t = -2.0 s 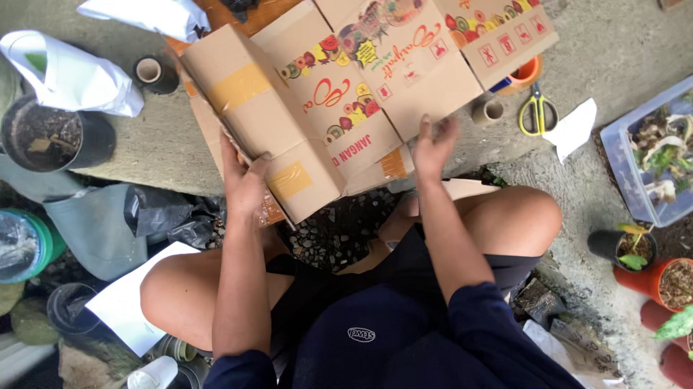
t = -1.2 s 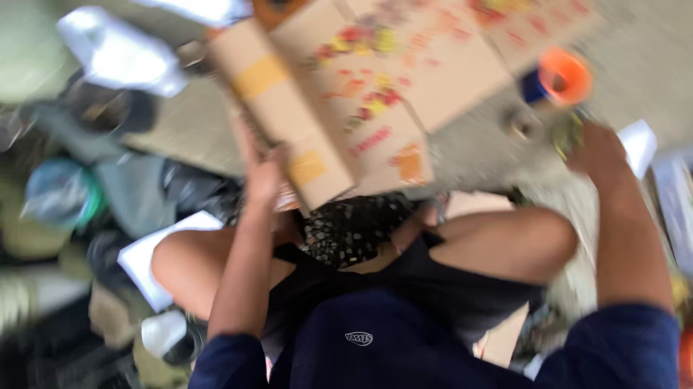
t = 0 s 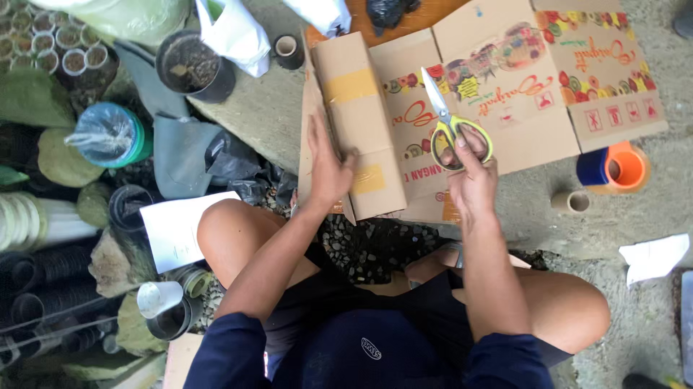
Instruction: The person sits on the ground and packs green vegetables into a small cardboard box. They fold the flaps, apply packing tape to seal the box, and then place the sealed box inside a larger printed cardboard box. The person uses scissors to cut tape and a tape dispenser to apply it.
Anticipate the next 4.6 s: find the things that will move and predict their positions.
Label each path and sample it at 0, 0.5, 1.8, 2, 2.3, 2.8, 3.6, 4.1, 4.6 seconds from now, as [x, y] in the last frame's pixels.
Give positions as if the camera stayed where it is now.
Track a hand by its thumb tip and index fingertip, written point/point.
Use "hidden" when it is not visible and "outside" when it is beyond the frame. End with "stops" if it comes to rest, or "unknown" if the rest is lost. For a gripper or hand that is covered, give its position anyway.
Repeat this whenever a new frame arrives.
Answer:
yellow-handled scissors: [448, 123] [384, 137] [429, 90] [420, 99] [416, 107] [473, 115] [543, 212] [646, 245] [668, 251]
small taped cardboard box: [360, 124] [351, 109] [365, 120] [366, 126] [365, 123] [363, 119] [372, 136] [374, 127] [377, 128]
large flattened fruit-printed cardboard box: [472, 97] [464, 88] [477, 83] [482, 84] [479, 99] [462, 100] [448, 119] [453, 121] [456, 118]
left hand: [352, 152]/[316, 111] [376, 156]/[375, 138] [326, 133]/[318, 112] [325, 131]/[325, 114] [352, 129]/[325, 111] [365, 138]/[319, 101] [376, 143]/[329, 86] [379, 137]/[331, 78] [377, 139]/[332, 76]
right hand: [456, 141]/[458, 125] [399, 147]/[397, 143] [428, 84]/[417, 93] [412, 98]/[402, 106] [411, 104]/[402, 115] [457, 117]/[455, 125] [534, 236]/[564, 235] [617, 259]/[642, 268] [608, 272]/[634, 278]

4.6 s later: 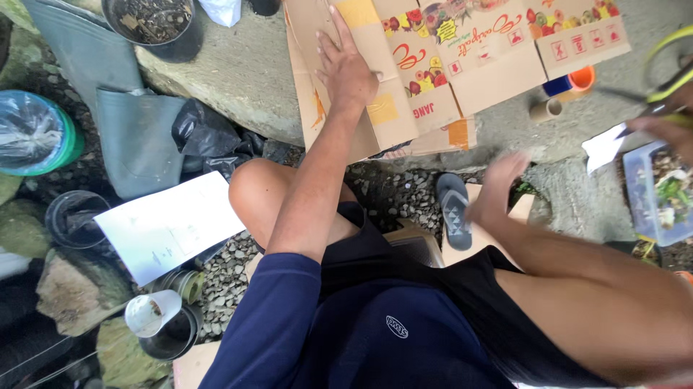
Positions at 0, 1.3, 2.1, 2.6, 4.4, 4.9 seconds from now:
yellow-handled scissors: [657, 99] [425, 26] [388, 38] outside hidden hidden
small taped cardboard box: [381, 63] [347, 61] [343, 72] [350, 74] [346, 101] [344, 103]
large flattened fruit-printed cardboard box: [450, 41] [465, 16] [440, 35] [437, 35] [445, 69] [448, 72]
left hand: [380, 77]/[331, 9] [305, 57]/[294, 46] [335, 63]/[299, 39] [330, 53]/[300, 33] [289, 32]/[297, 31] unknown
right hand: [611, 136]/[628, 135] [416, 15]/[400, 27] [378, 34]/[369, 41] [345, 1]/outside unknown

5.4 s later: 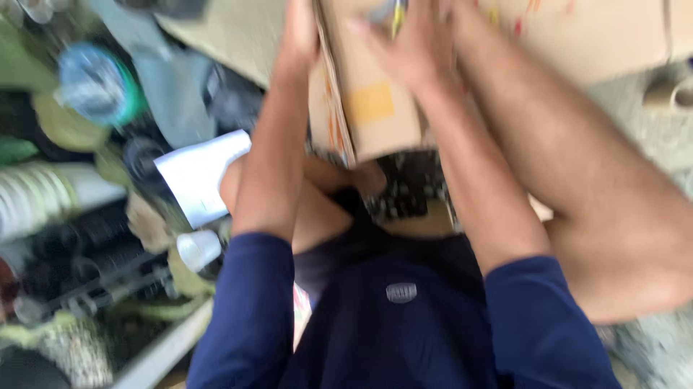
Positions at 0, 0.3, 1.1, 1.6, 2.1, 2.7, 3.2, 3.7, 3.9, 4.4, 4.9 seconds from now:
yellow-handled scissors: [394, 13] outside outside outside outside [364, 9] [371, 64] [383, 88] [386, 120] [397, 130] [462, 144]
small taped cardboard box: [366, 70] [358, 50] [357, 51] [357, 53] [360, 61] [349, 22] [353, 36] [363, 37] [370, 40] [372, 36] [364, 33]
large flattened fruit-printed cardboard box: [541, 24] outside outside outside outside outside outside outside [537, 6] [541, 8] outside
left hand: outside outside outside outside outside outside [310, 8]/outside [330, 32]/outside [330, 31]/outside [346, 60]/[319, 29] [321, 64]/[314, 27]
right hand: [355, 21]/outside outside outside outside outside [355, 27]/[375, 22] [365, 80]/[386, 74] [375, 103]/[397, 94] [379, 135]/[400, 125] [386, 145]/[408, 140] [417, 192]/[464, 169]

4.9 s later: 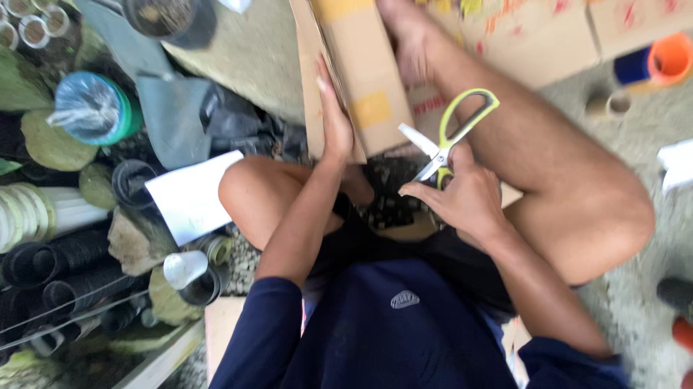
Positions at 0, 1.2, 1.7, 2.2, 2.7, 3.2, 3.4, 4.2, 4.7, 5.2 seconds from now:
yellow-handled scissors: [444, 151] [473, 115] [452, 97] [458, 102] stops
small taped cardboard box: [363, 59] [366, 91] [350, 40] [349, 65] [355, 58] [364, 62] [365, 52] [365, 56] [367, 48] [360, 47]
large flattened fruit-printed cardboard box: [489, 22] [442, 105] outside [481, 12] outside [481, 5] outside [463, 8] [466, 6] outside
left hand: [328, 81]/[321, 55] [316, 74]/[318, 59] [304, 57]/[299, 45] [300, 72]/[322, 63] [318, 63]/[311, 44] [334, 60]/[307, 43] [333, 53]/[305, 39] [343, 90]/[316, 58] outside [321, 22]/[296, 9]
right hand: [410, 185]/[448, 167] [444, 86]/[463, 99] [401, 42]/[421, 28] [364, 54]/[382, 21] [368, 55]/[389, 14] [363, 71]/[388, 29] [343, 113]/[389, 35] [342, 117]/[385, 41] [342, 114]/[389, 37] [339, 116]/[390, 36]

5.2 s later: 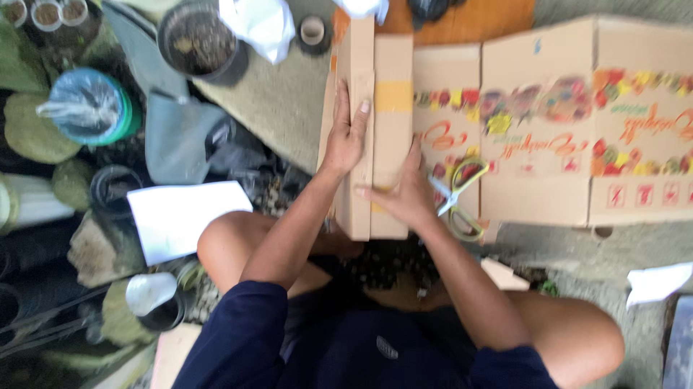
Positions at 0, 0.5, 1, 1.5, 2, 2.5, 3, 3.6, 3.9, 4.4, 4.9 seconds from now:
orange and blue tape dispenser: hidden hidden hidden hidden hidden [663, 215] [664, 239] [645, 259] [637, 252] stops
small taped cardboard box: [392, 135] [397, 171] [399, 163] [399, 148] [401, 152] [395, 141] [385, 144] [396, 145] [392, 138] [384, 123] [381, 126]
large flattened fruit-printed cardboard box: [497, 132] [496, 173] [500, 163] [513, 150] [532, 165] [531, 143] [489, 145] [486, 148] [483, 138] [469, 123] [473, 116]
left hand: [364, 104]/[340, 80] [360, 235]/[352, 188] [371, 229]/[355, 186] [369, 166]/[360, 135] [368, 164]/[348, 137] [366, 162]/[343, 137] [364, 163]/[348, 131] [374, 166]/[362, 134] [371, 163]/[347, 129] [354, 115]/[335, 87] [353, 51]/[331, 28]
right hand: [358, 191]/[421, 134] [368, 189]/[426, 138] [369, 182]/[424, 132] [370, 183]/[424, 130] [591, 230]/[591, 225] [631, 216]/[635, 206] [673, 253]/[682, 254] [634, 269]/[664, 267] [425, 153]/[465, 110] [352, 118]/[409, 73] [347, 115]/[403, 69]

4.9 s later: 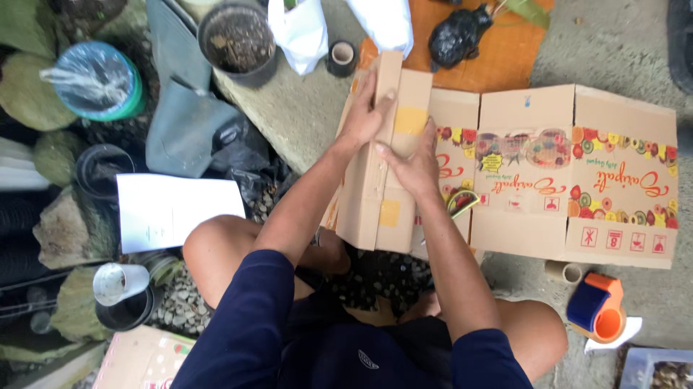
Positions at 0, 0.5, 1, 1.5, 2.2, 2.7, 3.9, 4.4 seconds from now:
orange and blue tape dispenser: [597, 308] [597, 308] [597, 308] [597, 308] [607, 313] [668, 345] [429, 191] [415, 188]
small taped cardboard box: [403, 162] [405, 166] [407, 161] [406, 172] [409, 192] [418, 184] [423, 155] [423, 155]
large flattened fruit-printed cardboard box: [492, 171] [496, 173] [504, 171] [515, 197] [552, 238] [510, 205] [503, 184] [503, 184]
left hand: [390, 91]/[372, 65] [394, 56]/[396, 57] [384, 182]/[361, 151] [385, 191]/[361, 160] [389, 200]/[369, 169] [398, 204]/[377, 183] [399, 209]/[387, 203] [371, 201]/[386, 196]
right hand: [378, 148]/[434, 117] [382, 151]/[438, 122] [384, 149]/[436, 118] [456, 182]/[509, 153] [612, 316]/[639, 325] [656, 343]/[675, 341] [419, 187]/[428, 182] [399, 185]/[428, 186]

